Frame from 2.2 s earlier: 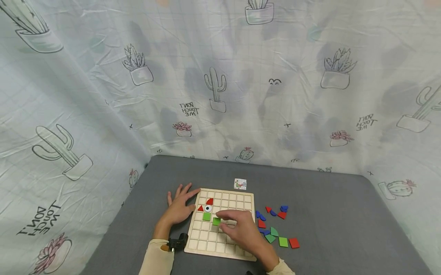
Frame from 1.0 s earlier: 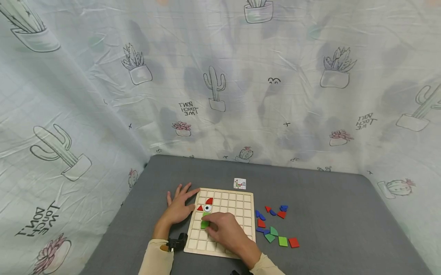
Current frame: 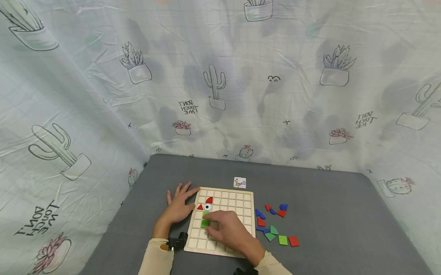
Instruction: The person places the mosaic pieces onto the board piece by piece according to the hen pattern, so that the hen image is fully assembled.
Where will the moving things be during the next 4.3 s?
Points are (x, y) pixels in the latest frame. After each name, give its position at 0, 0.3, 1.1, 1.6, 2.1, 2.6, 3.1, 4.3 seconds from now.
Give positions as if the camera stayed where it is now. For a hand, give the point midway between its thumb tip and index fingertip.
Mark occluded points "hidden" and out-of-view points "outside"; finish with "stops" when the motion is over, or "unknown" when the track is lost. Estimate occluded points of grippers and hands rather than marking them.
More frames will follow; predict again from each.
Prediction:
dark green quarter-circle tile: (269, 237) (269, 237) (269, 237) (269, 237) (269, 237) (268, 237) (267, 238) (223, 233)
light green square tile: (283, 240) (283, 240) (283, 240) (283, 240) (282, 229) stops
right hand: (202, 226) (214, 231) (265, 242) (274, 252) (269, 242) (262, 241) (267, 242) (222, 236)

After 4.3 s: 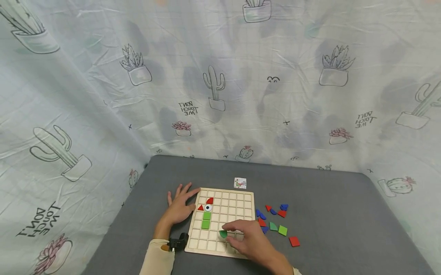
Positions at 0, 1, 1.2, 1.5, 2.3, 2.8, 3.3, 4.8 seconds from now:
dark green quarter-circle tile: (223, 234) (204, 234) stops
light green square tile: (283, 230) (283, 230) (283, 230) (283, 230) (283, 230) (283, 230) (283, 230) (272, 227)
right hand: (222, 237) (199, 238) (199, 237) (198, 237) (219, 228) (262, 236) (286, 236) (274, 229)

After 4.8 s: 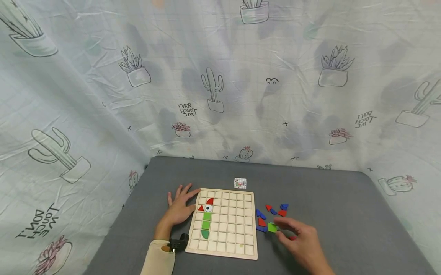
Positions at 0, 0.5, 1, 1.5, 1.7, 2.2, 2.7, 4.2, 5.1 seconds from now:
light green square tile: (272, 228) (245, 232) (226, 233) (217, 234) (214, 235) stops
dark green quarter-circle tile: (273, 227) (273, 227) (273, 227) (273, 227) (273, 227) (273, 227) (273, 227) hidden (278, 239)
right hand: (273, 229) (245, 233) (226, 234) (215, 235) (213, 236) (211, 237) (211, 236) (262, 223) (275, 239)

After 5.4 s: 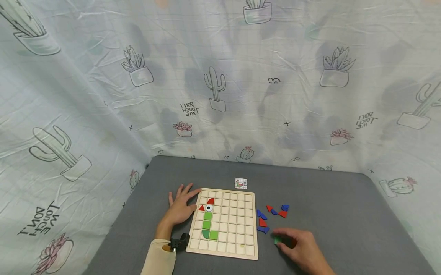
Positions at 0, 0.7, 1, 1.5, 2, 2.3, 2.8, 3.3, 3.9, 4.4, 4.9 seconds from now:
dark green quarter-circle tile: (278, 241) (265, 239) (250, 240) (231, 237) (224, 237) (222, 236) stops
right hand: (272, 242) (261, 240) (247, 239) (226, 238) (217, 238) (216, 238) (216, 237) (225, 234) (267, 227) (284, 220) (277, 214)

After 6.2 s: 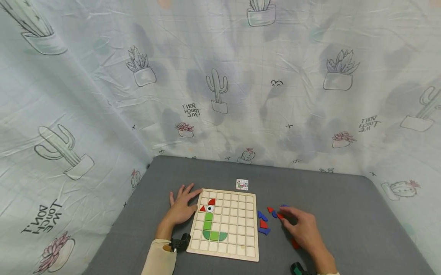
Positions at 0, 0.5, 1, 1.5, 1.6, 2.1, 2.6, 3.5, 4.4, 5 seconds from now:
red quarter-circle tile: (280, 216) (265, 218) (239, 220) (221, 223) (219, 224) stops
red square tile: (296, 244) (296, 244) (296, 244) (296, 244) (296, 244) (296, 244) (296, 244) hidden (297, 244) (270, 235)
right hand: (279, 217) (264, 219) (238, 222) (217, 227) (214, 227) (212, 226) (212, 227) (264, 232) (295, 247) (269, 235)

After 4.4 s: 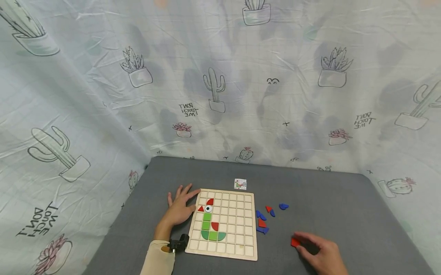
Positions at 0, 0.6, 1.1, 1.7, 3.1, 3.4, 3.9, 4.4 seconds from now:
red square tile: (295, 242) (269, 234) (243, 227) (225, 227) stops
red quarter-circle tile: (262, 224) (262, 224) (262, 224) (262, 224) hidden hidden (279, 233) (282, 238)
right hand: (293, 245) (267, 234) (241, 228) (223, 228) (245, 222) (260, 225) (276, 231) (278, 235)

